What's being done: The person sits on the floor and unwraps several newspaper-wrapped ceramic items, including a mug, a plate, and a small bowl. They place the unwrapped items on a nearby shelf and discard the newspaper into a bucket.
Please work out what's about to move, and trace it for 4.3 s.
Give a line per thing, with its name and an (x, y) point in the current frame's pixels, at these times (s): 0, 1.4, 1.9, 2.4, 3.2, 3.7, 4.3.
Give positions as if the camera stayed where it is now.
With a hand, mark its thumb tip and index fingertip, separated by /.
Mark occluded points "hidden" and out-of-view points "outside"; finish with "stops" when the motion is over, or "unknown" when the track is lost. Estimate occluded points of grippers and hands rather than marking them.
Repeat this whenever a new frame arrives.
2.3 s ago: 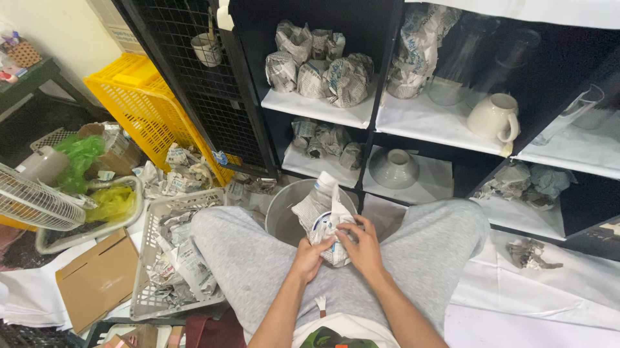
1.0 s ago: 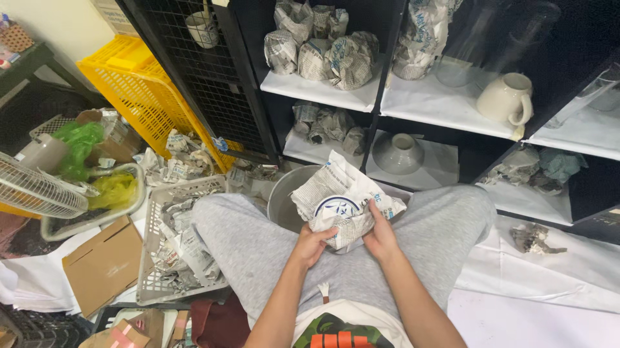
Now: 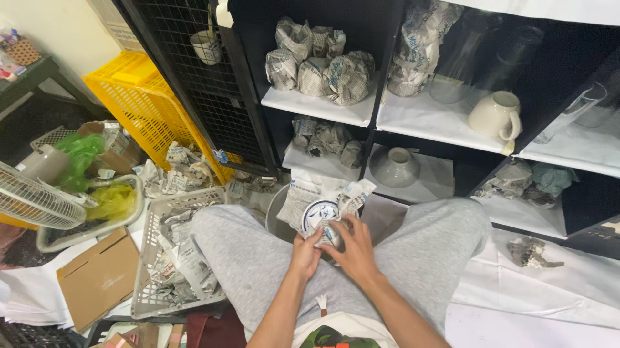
blue-and-white patterned saucer: (321, 217) (331, 222) (338, 222) (341, 227) (338, 231) (337, 228) (358, 215)
newspaper wrapping sheet: (325, 203) (325, 221) (337, 218) (334, 216) (327, 221) (331, 218) (327, 225)
left hand: (320, 228)/(319, 219) (323, 230)/(323, 222) (317, 224)/(304, 212) (309, 229)/(310, 222) (320, 235)/(327, 228) (319, 236)/(323, 223) (318, 230)/(323, 221)
right hand: (327, 245)/(335, 223) (353, 218)/(361, 206) (350, 229)/(356, 218) (353, 223)/(360, 213) (360, 220)/(369, 206) (352, 221)/(355, 213) (376, 210)/(372, 214)

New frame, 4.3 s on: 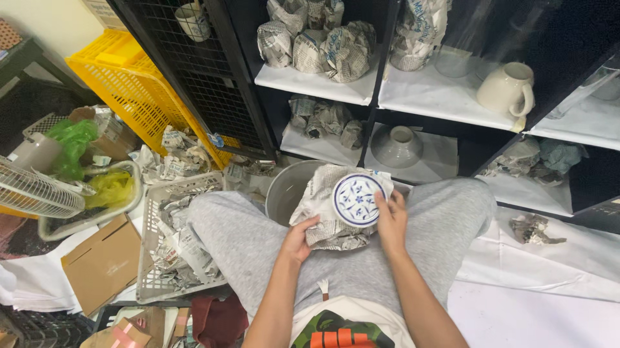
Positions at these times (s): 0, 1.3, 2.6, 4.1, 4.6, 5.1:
blue-and-white patterned saucer: (359, 200) (451, 96) (445, 93) stops
newspaper wrapping sheet: (327, 211) (383, 186) (333, 207) (330, 190) (316, 185) (306, 209)
left hand: (318, 216)/(323, 207) (362, 202)/(354, 182) (294, 221)/(295, 214) (289, 218)/(292, 214) (305, 217)/(303, 201) (307, 214)/(311, 211)
right hand: (378, 195)/(373, 199) (442, 110)/(441, 110) (365, 203)/(371, 187) (375, 200)/(369, 199) (356, 209)/(357, 200) (347, 218)/(365, 197)

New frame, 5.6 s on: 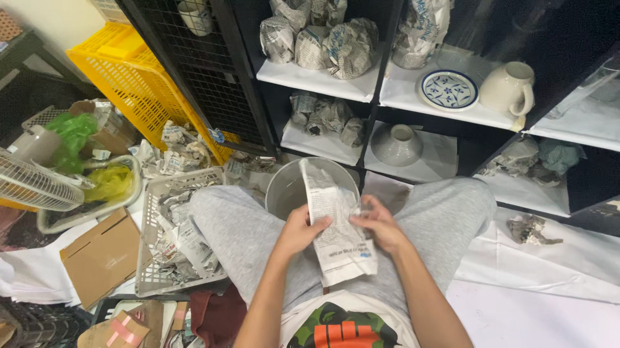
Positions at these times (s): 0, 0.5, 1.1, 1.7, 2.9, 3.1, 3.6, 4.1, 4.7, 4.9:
newspaper wrapping sheet: (336, 222) (339, 221) (341, 232) (343, 222) (330, 223) (332, 220) (347, 229) (340, 234) (302, 247) (289, 251)
left hand: (331, 218)/(330, 206) (329, 225)/(322, 193) (326, 207)/(324, 207) (323, 212)/(330, 212) (323, 234)/(316, 204) (319, 230)/(316, 218) (342, 235)/(341, 228) (321, 218)/(338, 215) (293, 247)/(305, 233) (288, 244)/(294, 234)
right hand: (354, 219)/(357, 202) (356, 227)/(352, 201) (360, 208)/(354, 207) (350, 219)/(351, 205) (346, 231)/(343, 216) (350, 221)/(350, 212) (349, 222)/(348, 207) (349, 233)/(342, 222) (315, 243)/(304, 236) (299, 242)/(292, 238)

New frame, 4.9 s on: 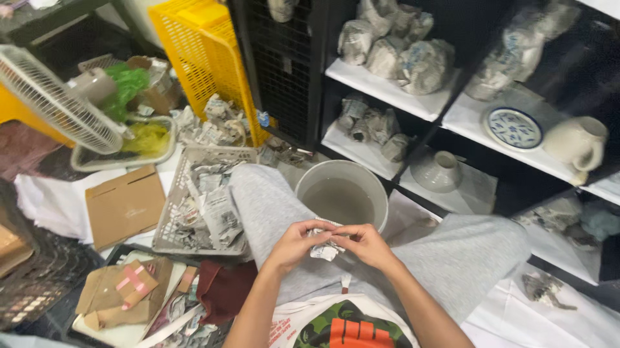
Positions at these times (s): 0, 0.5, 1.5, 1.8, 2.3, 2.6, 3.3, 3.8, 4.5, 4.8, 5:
newspaper wrapping sheet: (325, 245) (225, 234) (223, 231) (226, 235) (227, 230) hidden hidden hidden hidden hidden hidden
left hand: (327, 238)/(333, 230) (221, 238)/(220, 222) (225, 237)/(226, 234) (233, 245)/(229, 237) (238, 239)/(224, 228) (222, 215)/(219, 213) (364, 216)/(364, 205) (358, 230)/(360, 220) (359, 232)/(360, 226) stops
right hand: (335, 239)/(329, 233) (258, 251)/(251, 242) (244, 271)/(235, 266) (245, 269)/(237, 266) (248, 268)/(239, 264) (251, 256)/(242, 254) (367, 215)/(364, 207) (401, 123)/(404, 116) (418, 72)/(401, 67) (420, 78)/(409, 76) (418, 89)/(408, 91)

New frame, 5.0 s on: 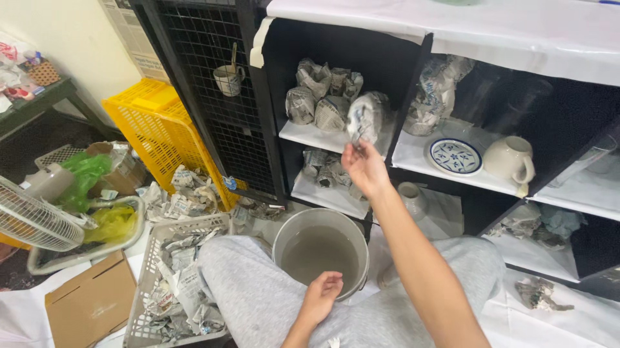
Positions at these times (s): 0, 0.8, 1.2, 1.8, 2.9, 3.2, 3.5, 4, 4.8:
newspaper wrapping with blue lettering: (365, 118) (336, 278) (336, 278) (341, 276) (344, 280) (344, 277) stops
left hand: (340, 284)/(340, 277) (324, 270)/(332, 265) (329, 274)/(330, 261) (330, 274)/(333, 262) (334, 278)/(337, 263) (333, 278)/(336, 262) (342, 302)/(339, 264) (330, 275)/(329, 260) (321, 278)/(337, 267)
right hand: (362, 140)/(354, 143) (353, 281)/(356, 272) (342, 295)/(344, 273) (370, 264)/(364, 262) (357, 272)/(352, 270) (349, 286)/(348, 274) (354, 276)/(350, 274) (352, 278)/(349, 279) (354, 279)/(352, 281)

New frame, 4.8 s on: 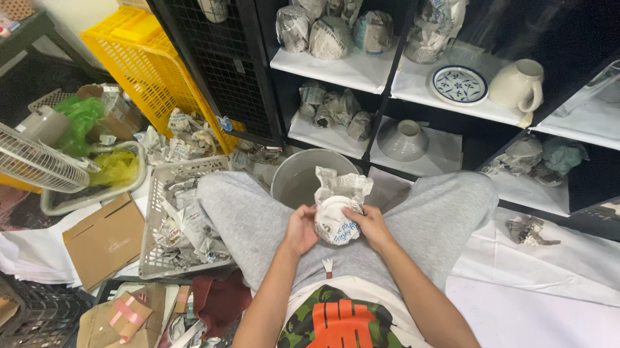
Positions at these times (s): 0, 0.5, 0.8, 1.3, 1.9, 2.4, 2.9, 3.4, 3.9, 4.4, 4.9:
small white ceramic dish: (336, 215) (331, 217) (329, 217) (325, 215) (314, 208) (307, 205) (310, 201) (334, 218) (343, 207) (343, 217) (376, 188)
newspaper wrapping with blue lettering: (340, 208) (330, 216) (330, 209) (326, 207) (307, 197) (303, 197) (319, 203) (337, 225) (337, 215) (338, 225) (335, 213)
left hand: (313, 209)/(329, 200) (324, 215)/(332, 207) (323, 214)/(330, 206) (320, 214)/(328, 208) (304, 206)/(312, 200) (298, 199)/(304, 194) (299, 199)/(306, 192) (327, 211)/(330, 202) (314, 207)/(321, 196) (327, 212)/(331, 206) (326, 212)/(333, 205)
right hand: (345, 211)/(343, 213) (339, 215)/(353, 190) (338, 223)/(336, 209) (335, 234)/(335, 227) (336, 253)/(336, 247) (331, 247)/(339, 233) (349, 213)/(345, 207) (343, 214)/(343, 213) (356, 206)/(371, 187) (353, 210)/(358, 198) (394, 184)/(390, 186)

